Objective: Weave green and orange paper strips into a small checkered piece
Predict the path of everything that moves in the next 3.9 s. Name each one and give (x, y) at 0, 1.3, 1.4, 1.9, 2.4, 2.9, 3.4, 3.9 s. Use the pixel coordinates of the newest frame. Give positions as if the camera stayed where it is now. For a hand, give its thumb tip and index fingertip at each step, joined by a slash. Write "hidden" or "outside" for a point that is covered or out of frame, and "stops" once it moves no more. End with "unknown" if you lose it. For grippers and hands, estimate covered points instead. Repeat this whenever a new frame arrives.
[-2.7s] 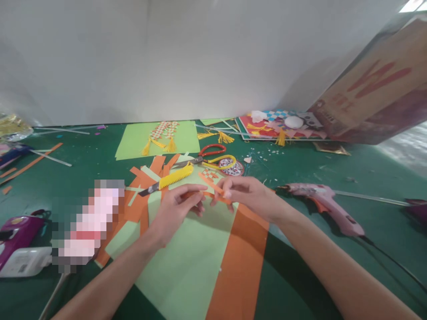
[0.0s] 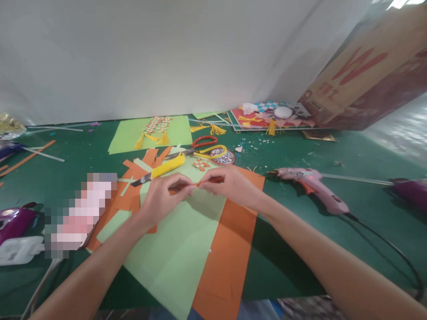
orange paper strip: (196, 185) (196, 179) (196, 180) (194, 182) (195, 183) (194, 183) (194, 181) (195, 173)
left hand: (195, 187)/(192, 191) (191, 182)/(185, 185) (190, 181)/(185, 184) (194, 185)/(187, 181) (193, 183)/(189, 181) (196, 184)/(191, 183) (192, 180)/(189, 184) (189, 174)/(184, 177)
right hand: (199, 186)/(202, 192) (203, 171)/(205, 180) (200, 176)/(201, 180) (199, 182)/(199, 189) (199, 182)/(201, 190) (198, 183)/(201, 190) (199, 181)/(199, 187) (206, 171)/(209, 181)

